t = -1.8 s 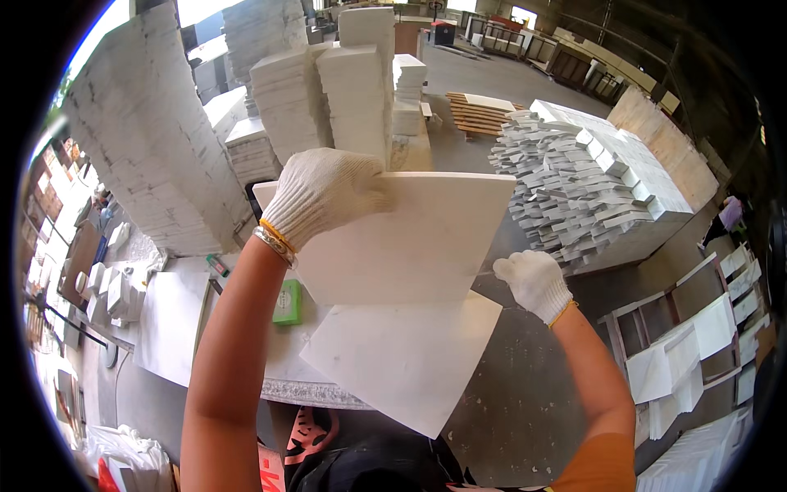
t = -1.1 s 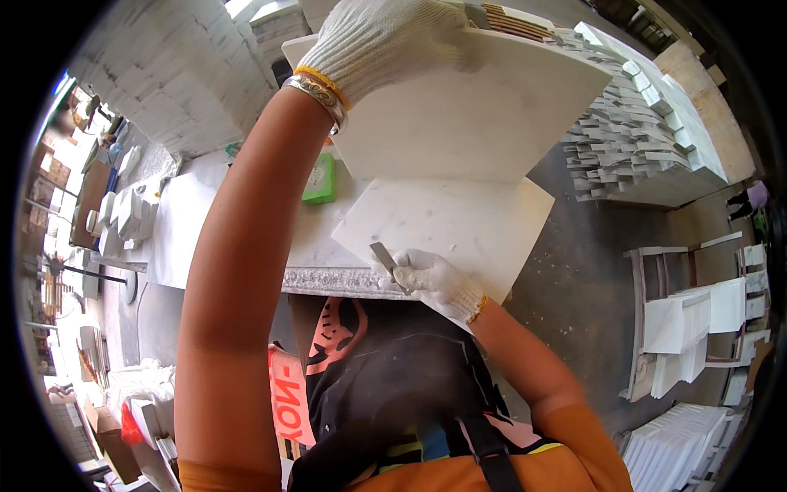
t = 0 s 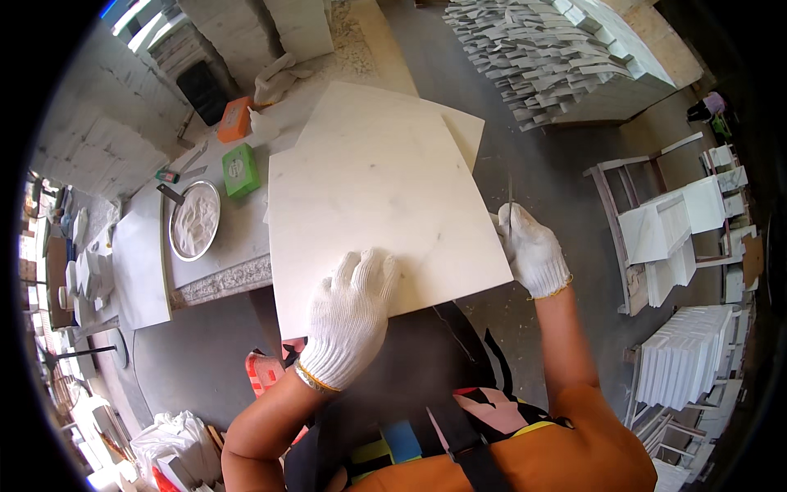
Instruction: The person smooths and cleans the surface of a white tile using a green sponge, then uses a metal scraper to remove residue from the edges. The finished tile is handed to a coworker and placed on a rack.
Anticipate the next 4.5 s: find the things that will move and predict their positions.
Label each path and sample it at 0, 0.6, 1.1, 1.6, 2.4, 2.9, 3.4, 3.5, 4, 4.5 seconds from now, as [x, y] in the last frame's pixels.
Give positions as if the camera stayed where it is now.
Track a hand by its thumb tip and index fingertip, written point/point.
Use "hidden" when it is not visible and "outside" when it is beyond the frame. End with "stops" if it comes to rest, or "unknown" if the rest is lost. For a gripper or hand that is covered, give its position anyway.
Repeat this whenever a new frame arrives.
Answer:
white marble tile: [375, 209] [388, 193] [349, 186] [317, 191] [317, 191] [351, 192] [385, 188] stops
green sanding sponge: [240, 170] [240, 170] [240, 170] [240, 170] [252, 168] [460, 160] [512, 231] [507, 224] [512, 233] [505, 228]
small metal scraper blade: [510, 203] [529, 187] [369, 237] [231, 233] [215, 221] stops
left hand: [371, 303]/[389, 263] [395, 278]/[400, 235] [378, 258]/[382, 248] [230, 292]/[247, 288] [265, 306]/[282, 305] [319, 279]/[331, 283] [325, 289]/[332, 297] stops
right hand: [517, 207]/[506, 219] [530, 196]/[521, 202] [403, 249]/[393, 223] [263, 229]/[251, 211] [257, 192]/[244, 165] [474, 194]/[462, 129] [513, 239]/[515, 213] [508, 234]/[510, 209] [510, 248]/[516, 218] [501, 250]/[514, 210]

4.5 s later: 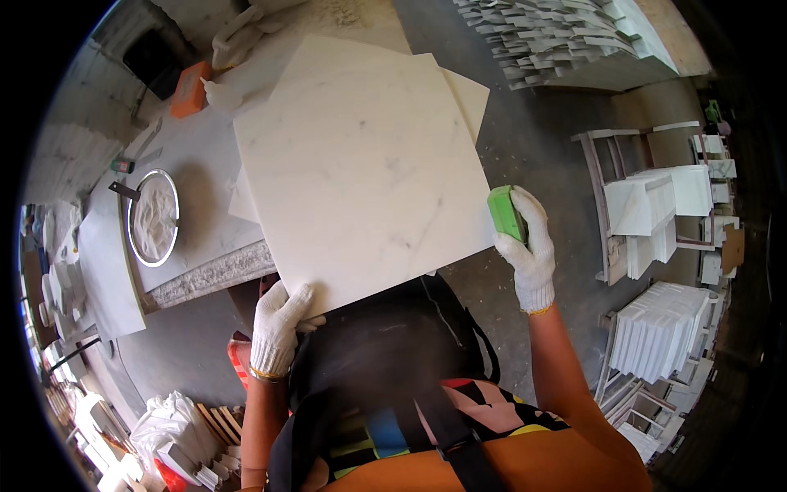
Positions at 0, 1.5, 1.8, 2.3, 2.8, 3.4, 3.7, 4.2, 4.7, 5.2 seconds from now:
white marble tile: [366, 181] [368, 184] [371, 181] [371, 179] [371, 182] [378, 181] [375, 182] [380, 181] [394, 181] [431, 163]
green sanding sponge: [505, 214] [510, 226] [509, 207] [509, 225] [501, 213] [502, 200] [507, 212] [508, 197] [542, 208] [549, 156]
left hand: [305, 285]/[314, 287] [306, 285]/[313, 288] [304, 283]/[312, 284] [305, 285]/[312, 283] [303, 283]/[312, 284] [304, 280]/[311, 284] [304, 281]/[312, 286] [302, 281]/[312, 287] [363, 308]/[363, 309] [421, 309]/[411, 309]
right hand: [499, 238]/[517, 194] [506, 250]/[519, 204] [508, 223]/[512, 187] [507, 248]/[519, 204] [493, 236]/[512, 191] [504, 216]/[506, 183] [504, 232]/[515, 191] [516, 204]/[517, 177] [563, 209]/[541, 189] [571, 155]/[548, 143]

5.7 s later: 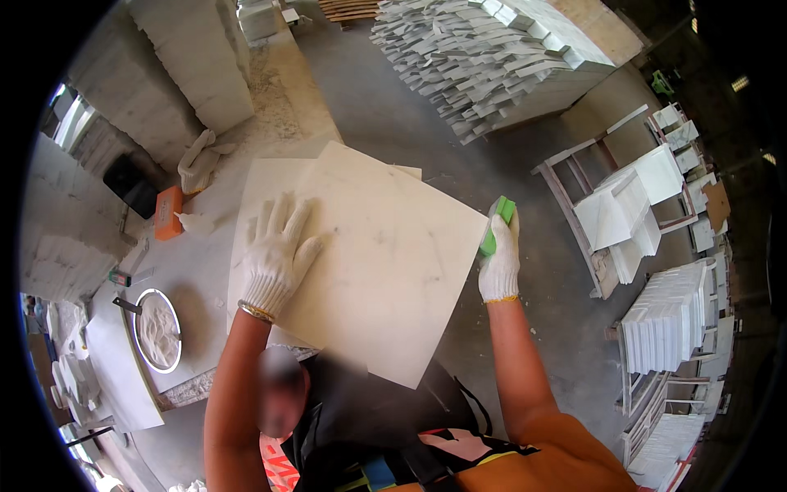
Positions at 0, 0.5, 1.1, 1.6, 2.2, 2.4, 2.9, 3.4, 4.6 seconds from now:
green sanding sponge: [497, 223] [499, 229] [499, 217] [482, 267] [495, 218] [484, 261] [499, 234] [496, 226] [492, 236]
right hand: [497, 216]/[506, 203] [492, 224]/[509, 213] [493, 218]/[512, 202] [470, 268]/[503, 243] [486, 224]/[512, 206] [473, 260]/[508, 235] [499, 227]/[502, 211] [497, 223]/[508, 213] [496, 232]/[499, 219]

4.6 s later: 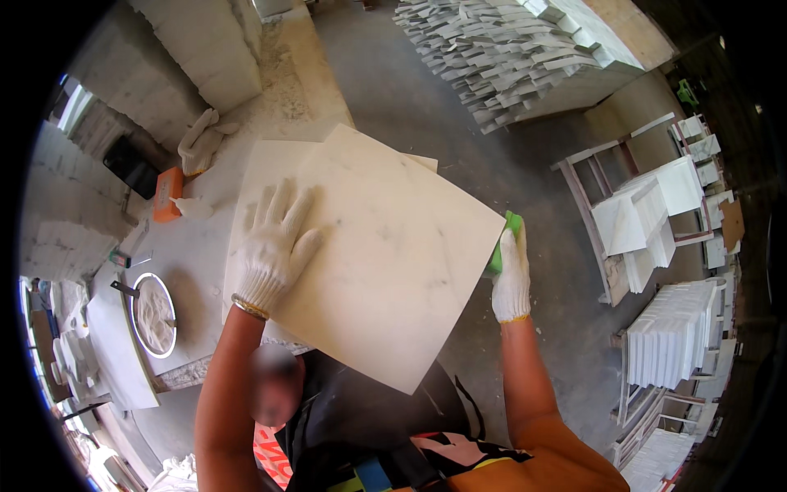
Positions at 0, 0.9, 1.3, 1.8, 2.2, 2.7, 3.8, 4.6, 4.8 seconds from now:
white marble tile: [378, 250] [374, 250] [376, 250] [376, 253] [378, 253] [378, 252] [377, 254] [360, 261] [360, 261]
green sanding sponge: [507, 237] [515, 208] [501, 204] [491, 201] [474, 201] [366, 317] stops
left hand: [315, 233]/[302, 190] [312, 231]/[301, 189] [315, 233]/[303, 189] [315, 232]/[302, 189] [315, 233]/[302, 189] [311, 232]/[301, 190] [318, 231]/[305, 190] [286, 339]/[261, 309] [277, 376]/[252, 354]
right hand: [512, 235]/[515, 220] [510, 207]/[535, 188] [509, 201]/[496, 185] [497, 208]/[487, 185] [466, 221]/[477, 174] [461, 236]/[469, 199] [518, 177]/[497, 170] [523, 224]/[523, 206] [512, 217]/[516, 198]

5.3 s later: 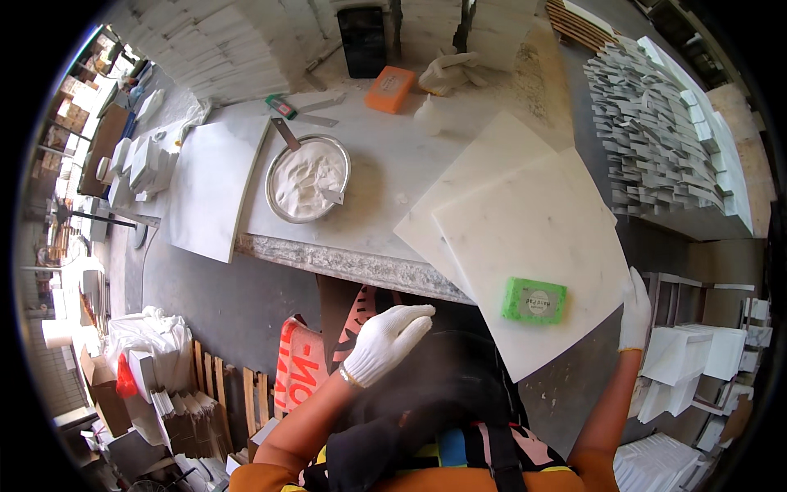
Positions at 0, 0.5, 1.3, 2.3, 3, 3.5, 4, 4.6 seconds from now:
green sanding sponge: [534, 301] [534, 301] [530, 299] [616, 308] [593, 331] [599, 332] [549, 358] [600, 319]
left hand: [423, 323]/[425, 309] [462, 324]/[466, 323] [483, 317]/[488, 322] [490, 318]/[486, 326] [493, 318]/[490, 321] [491, 314]/[489, 320] [491, 314]/[490, 318] [485, 318]/[484, 319]
right hand: [629, 282]/[632, 270] [598, 269]/[612, 239] [521, 317]/[536, 258] [631, 305]/[638, 286] [562, 338]/[609, 326] [557, 346]/[601, 329] [527, 367]/[567, 348] [568, 329]/[606, 312]

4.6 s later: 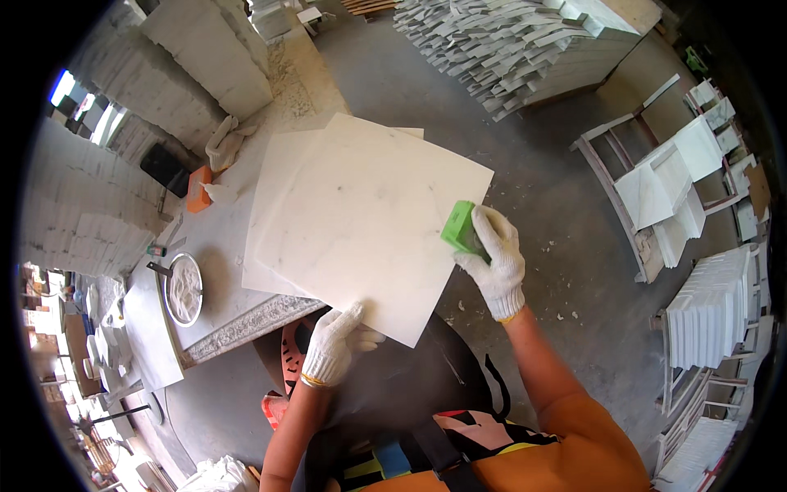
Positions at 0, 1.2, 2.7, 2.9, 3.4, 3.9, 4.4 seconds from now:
white marble tile: [375, 221] [368, 225] [365, 235] stops
green sanding sponge: [465, 229] [514, 136] [478, 272] [466, 285] [501, 262] [460, 193] [463, 196]
left hand: [356, 307]/[368, 307] [361, 307]/[376, 309] [296, 259]/[293, 274] [294, 248]/[282, 264] [294, 218]/[280, 200] [315, 222]/[301, 187] [316, 221]/[302, 186]
right hand: [454, 261]/[469, 217] [508, 134]/[523, 115] [486, 266]/[475, 237] [472, 286]/[466, 252] [501, 264]/[500, 229] [452, 225]/[473, 184] [454, 225]/[474, 183]

